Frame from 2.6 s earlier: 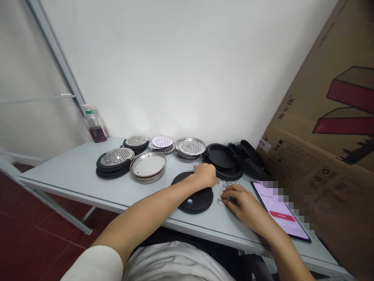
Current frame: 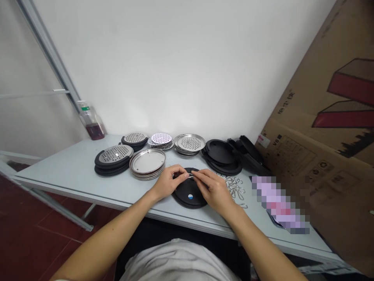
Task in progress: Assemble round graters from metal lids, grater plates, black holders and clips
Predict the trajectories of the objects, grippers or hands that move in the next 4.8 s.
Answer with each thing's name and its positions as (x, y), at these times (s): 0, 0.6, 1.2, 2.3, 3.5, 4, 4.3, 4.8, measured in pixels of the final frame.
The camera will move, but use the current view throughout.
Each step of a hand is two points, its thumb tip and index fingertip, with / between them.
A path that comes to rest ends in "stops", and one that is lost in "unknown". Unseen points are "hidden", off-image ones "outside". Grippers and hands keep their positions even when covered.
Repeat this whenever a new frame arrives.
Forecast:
left hand: (189, 173)/(188, 179) (189, 174)/(190, 172) (188, 174)/(191, 173) (191, 178)/(195, 175) (192, 179)/(194, 175) (192, 177)/(191, 174) (192, 176)/(191, 178) (191, 175)/(189, 180)
right hand: (197, 179)/(189, 173) (202, 175)/(195, 174) (200, 175)/(194, 175) (198, 177)/(193, 178) (198, 178)/(193, 178) (199, 178)/(197, 179) (198, 179)/(194, 179) (196, 181)/(188, 175)

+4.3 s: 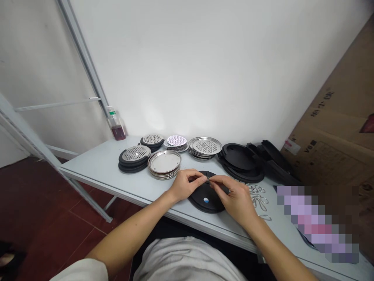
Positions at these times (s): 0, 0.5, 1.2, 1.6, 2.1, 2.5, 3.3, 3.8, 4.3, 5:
small metal clip: (209, 180) (207, 179) (210, 174) (209, 179) (208, 175) (207, 179) (211, 169) (209, 175) (208, 171) (207, 173)
left hand: (208, 179)/(207, 181) (206, 177)/(205, 183) (204, 177)/(206, 173) (206, 181)/(211, 176) (202, 176)/(207, 171) (206, 179)/(208, 178) (206, 169)/(212, 168) (205, 174)/(210, 174) (203, 171)/(209, 170) (202, 172)/(208, 172)
right hand: (214, 183)/(209, 182) (212, 184)/(204, 177) (217, 179)/(210, 181) (213, 180)/(206, 184) (214, 178)/(207, 179) (209, 182)/(206, 181) (218, 173)/(212, 172) (214, 177)/(210, 178) (214, 173)/(208, 172) (215, 176)/(208, 174)

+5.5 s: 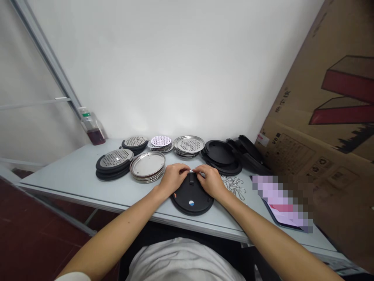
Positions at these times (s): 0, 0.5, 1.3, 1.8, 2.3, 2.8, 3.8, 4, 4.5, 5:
left hand: (187, 171)/(192, 171) (186, 173)/(191, 172) (187, 174)/(192, 174) (186, 174)/(192, 174) (187, 173)/(192, 174) (188, 172)/(192, 171) (197, 184)/(194, 169) (198, 186)/(195, 171) (196, 184)/(194, 170) (195, 185)/(193, 166)

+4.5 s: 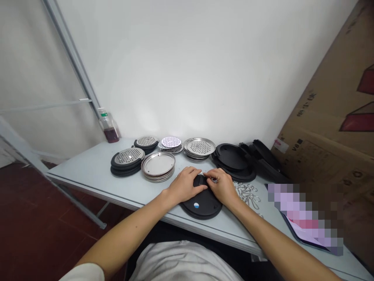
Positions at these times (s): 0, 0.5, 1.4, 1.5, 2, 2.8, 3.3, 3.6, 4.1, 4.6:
round grater in black holder: (200, 197) (200, 197) (201, 197) (201, 197) (201, 197) (201, 197) (201, 198) (201, 194) (220, 187) (216, 206)
small metal clip: (203, 173) (202, 173) (203, 175) (203, 174) (204, 175) (206, 176) (209, 174) (214, 172) (220, 163) hidden
left hand: (206, 187)/(205, 173) (205, 188)/(203, 168) (206, 188)/(204, 174) (206, 188)/(204, 175) (206, 188)/(206, 179) (205, 187)/(207, 175) (207, 189)/(208, 174) (215, 192)/(212, 170) (209, 195)/(211, 171) (200, 184)/(202, 177)
right hand: (209, 178)/(202, 176) (209, 177)/(201, 175) (209, 179)/(202, 178) (209, 179)/(203, 179) (209, 179)/(204, 182) (210, 178)/(206, 177) (213, 171)/(210, 167) (217, 166)/(215, 165) (223, 154)/(221, 152) (217, 165)/(215, 162)

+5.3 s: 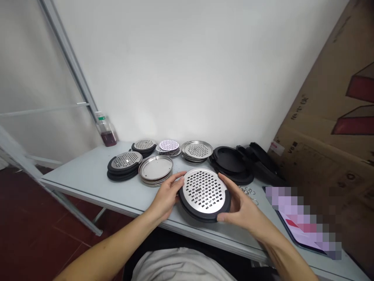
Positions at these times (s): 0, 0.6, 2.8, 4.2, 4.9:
round grater in black holder: (204, 194) (203, 195) (143, 142) stops
round metal lid: (156, 168) (156, 168) (156, 168) (197, 191) (200, 198)
left hand: (186, 178)/(186, 173) (191, 218)/(188, 171) unknown
right hand: (217, 215)/(219, 174) (216, 218)/(218, 175) (209, 202)/(207, 185) (233, 189)/(229, 182) (222, 194)/(218, 189)

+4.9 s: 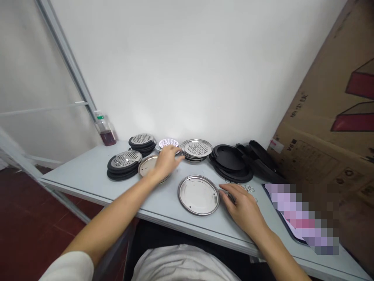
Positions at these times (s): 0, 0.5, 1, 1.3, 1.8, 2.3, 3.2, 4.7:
perforated grater plate: (168, 143) (170, 143) (171, 143) (171, 142) (197, 182) (200, 188) (200, 195) (198, 197)
left hand: (184, 158)/(181, 153) (177, 149)/(166, 138) (174, 148)/(168, 143) (174, 147)/(169, 142) (194, 198)/(198, 182) (193, 201)/(198, 190) (196, 204)/(201, 196) (186, 181)/(192, 182)
right hand: (222, 192)/(218, 187) (221, 192)/(217, 186) (221, 192)/(217, 187) (221, 193)/(217, 187) (222, 192)/(218, 186) (217, 196)/(212, 191) (218, 196)/(212, 192) (198, 218)/(195, 193)

